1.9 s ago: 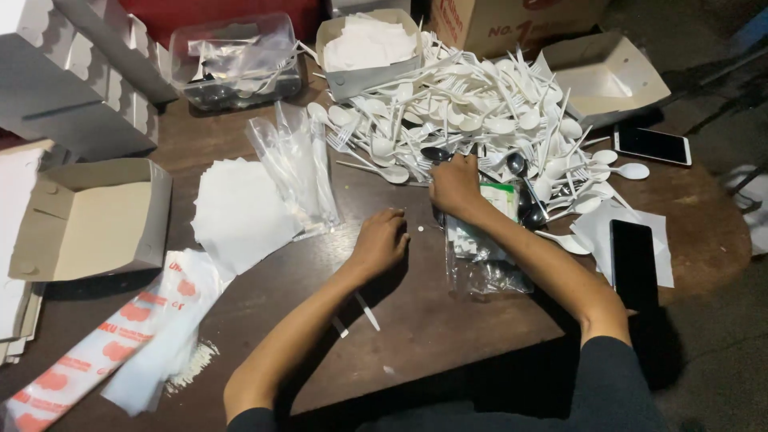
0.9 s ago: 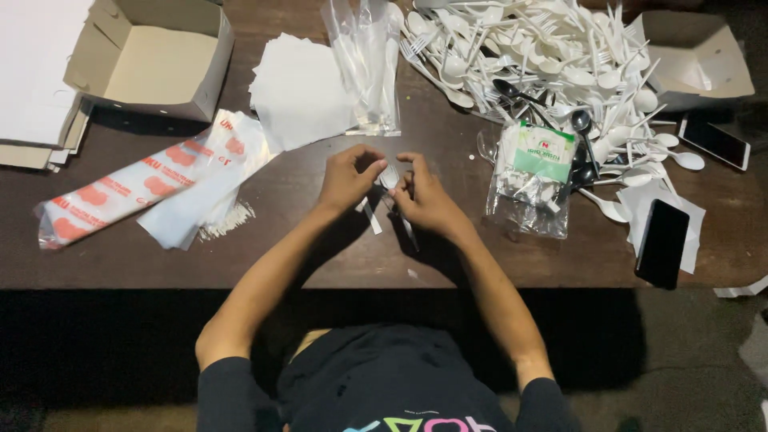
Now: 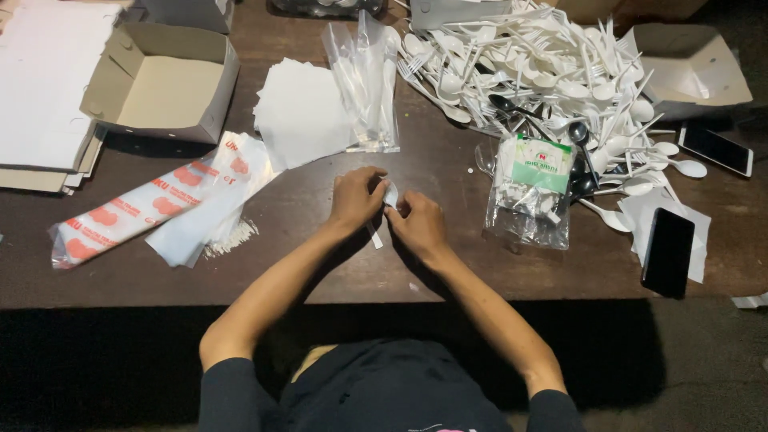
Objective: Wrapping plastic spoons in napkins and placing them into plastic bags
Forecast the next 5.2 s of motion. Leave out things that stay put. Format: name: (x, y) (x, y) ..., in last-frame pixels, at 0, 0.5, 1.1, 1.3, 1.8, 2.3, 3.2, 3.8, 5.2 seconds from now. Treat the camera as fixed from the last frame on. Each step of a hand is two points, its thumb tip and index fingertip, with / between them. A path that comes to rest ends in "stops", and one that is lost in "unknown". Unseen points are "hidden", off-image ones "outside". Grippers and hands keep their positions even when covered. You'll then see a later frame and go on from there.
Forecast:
white plastic spoon: (394, 202) (392, 205) (388, 201) (386, 201) (400, 227) stops
white paper napkin: (304, 114) (304, 114) (304, 114) (304, 114) (305, 115) (304, 118) (432, 174) (427, 198) (425, 197)
white paper napkin: hidden hidden hidden hidden hidden hidden (412, 168) (395, 172) (327, 182)
left hand: (388, 182)/(387, 173) (352, 182)/(349, 170) (302, 167)/(296, 154) (303, 161)/(300, 159) (295, 147)/(292, 146) (291, 160)/(267, 111) (406, 163)/(401, 163) (397, 163)/(393, 162) (393, 189)/(387, 177)
right hand: (388, 211)/(400, 209) (387, 213)/(397, 206) (387, 193)/(403, 191) (383, 188)/(396, 186) (337, 161)/(332, 126) (339, 130)/(332, 127) (458, 158)/(464, 126) (451, 192)/(458, 159) (451, 185)/(453, 163)

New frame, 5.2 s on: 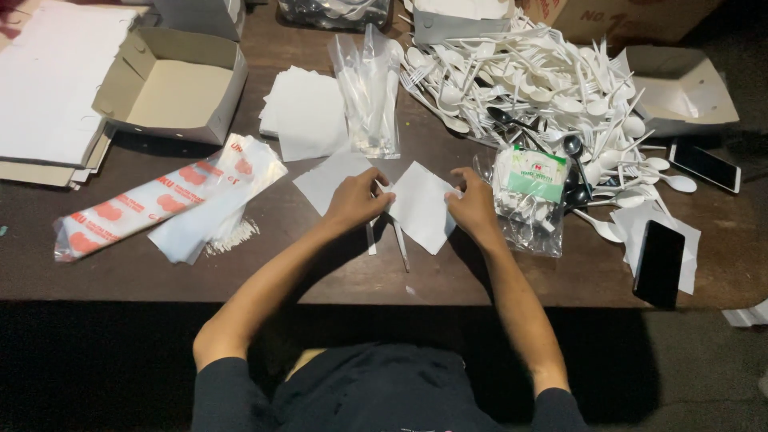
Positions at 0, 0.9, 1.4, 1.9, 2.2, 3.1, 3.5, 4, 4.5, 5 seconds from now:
white plastic spoon: (401, 244) (401, 244) (401, 244) (395, 211) (403, 218) (405, 213) (418, 203) (441, 205) (438, 205) (447, 210)
white paper napkin: (422, 205) (448, 216) stops
left hand: (392, 197)/(386, 185) (422, 232)/(425, 217) (382, 196)/(383, 183) (371, 195)/(366, 193) (383, 181)/(379, 178) (386, 176)/(381, 174) (395, 178)/(387, 176) (421, 190)/(417, 181) (422, 189)/(416, 183) (434, 197)/(430, 190)
right hand: (448, 195)/(451, 174) (470, 189)/(487, 177) (429, 208)/(434, 197) (392, 220)/(398, 216) (400, 214)/(400, 208) (405, 219)/(406, 205) (419, 214)/(417, 200) (448, 212)/(446, 204) (447, 217)/(442, 208) (448, 215)/(449, 210)

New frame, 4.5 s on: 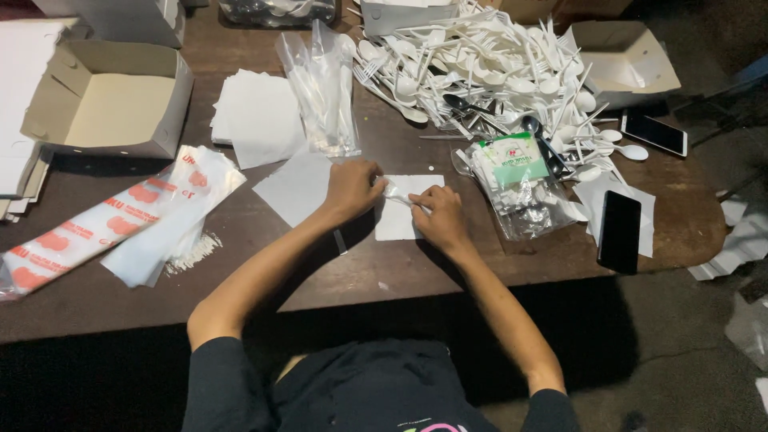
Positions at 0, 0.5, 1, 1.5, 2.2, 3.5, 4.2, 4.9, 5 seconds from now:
left hand: (385, 182)/(380, 176) (398, 188)/(394, 182) (398, 189)/(393, 187) (398, 190)/(393, 189) (390, 192)/(388, 186) (388, 196)/(390, 193) (394, 205)/(400, 194) (388, 207)/(393, 192) (387, 206)/(391, 191)
right hand: (413, 207)/(408, 199) (414, 205)/(414, 200) (433, 189)/(436, 170) (433, 190)/(425, 171) (400, 222)/(403, 213) (414, 206)/(411, 200) (412, 204)/(413, 198) (411, 204)/(407, 195) (412, 204)/(406, 195)

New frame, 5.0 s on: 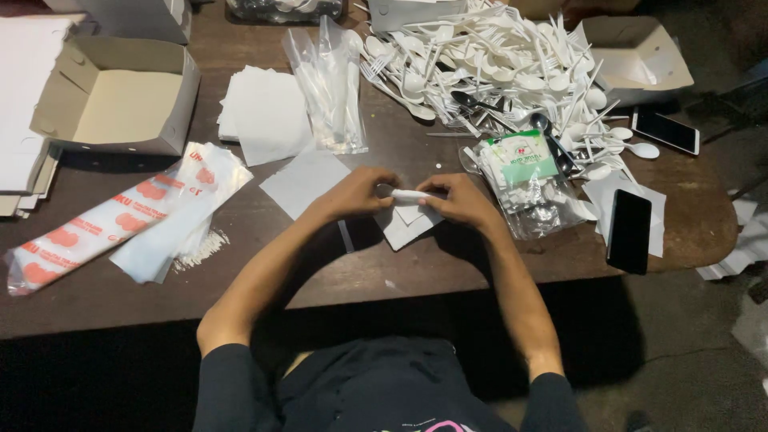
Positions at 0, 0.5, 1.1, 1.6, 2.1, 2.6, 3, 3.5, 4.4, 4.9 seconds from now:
white paper napkin: (408, 211) (400, 207) (393, 207) (395, 204) (392, 196) (393, 190) (392, 191) (403, 203) (403, 202) (394, 201)
left hand: (396, 203)/(400, 188) (382, 205)/(388, 187) (397, 208)/(403, 194) (389, 208)/(395, 192) (372, 206)/(380, 186) (393, 196)/(398, 191) (386, 203)/(387, 198) (391, 207)/(387, 203) (390, 200)/(389, 195) (306, 183)/(307, 178)
right hand: (421, 201)/(416, 192) (421, 200)/(417, 192) (411, 201)/(406, 198) (409, 199)/(404, 191) (421, 194)/(416, 186) (407, 189)/(401, 190) (407, 191)/(404, 190) (406, 207)/(404, 203) (410, 206)/(417, 200) (373, 189)/(375, 182)

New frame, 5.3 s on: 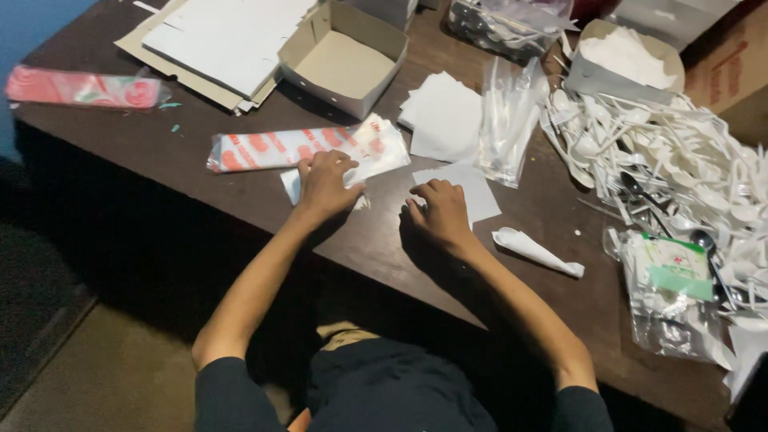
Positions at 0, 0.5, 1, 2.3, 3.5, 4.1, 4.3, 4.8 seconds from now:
narrow clear plastic bag: (350, 170) (345, 172) (347, 173) (552, 252) (539, 255) (554, 235) (549, 229) (525, 232)
left hand: (362, 188)/(357, 167) (338, 185)/(341, 184) (321, 163)/(321, 153) (568, 230)/(576, 200) (550, 267)/(543, 251) (494, 237)/(491, 222) (526, 221)/(527, 191) (539, 232)/(542, 216)
right hand: (409, 202)/(412, 193) (368, 194)/(367, 183) (384, 165)/(392, 166) (592, 224)/(584, 234) (606, 235)/(605, 240) (633, 236)/(627, 238) (603, 233)/(597, 237) (602, 234)/(604, 234)

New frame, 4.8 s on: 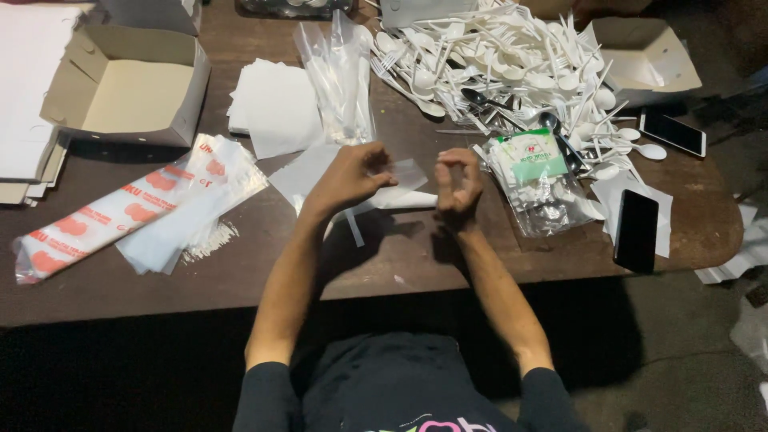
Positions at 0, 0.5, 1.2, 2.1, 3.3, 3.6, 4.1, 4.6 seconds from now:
white paper napkin: (410, 200) (401, 201) (452, 143) (476, 119) (492, 115) (483, 121) (480, 127) (448, 136)
narrow clear plastic bag: (372, 192) (364, 194) (363, 193) (378, 199) (381, 210) (382, 212) (384, 211) (384, 226)
left hand: (394, 183)/(390, 167) (389, 179)/(386, 162) (383, 172)/(382, 155) (401, 189)/(399, 163) (408, 185)/(403, 172) (411, 194)/(408, 164) (412, 193)/(411, 164) (420, 187)/(414, 145)
right hand: (439, 162)/(443, 161) (401, 198)/(407, 190) (449, 138)/(460, 108) (478, 116)/(509, 97) (501, 114)/(539, 98) (492, 113)/(530, 99) (489, 122)/(526, 109) (452, 127)/(494, 108)

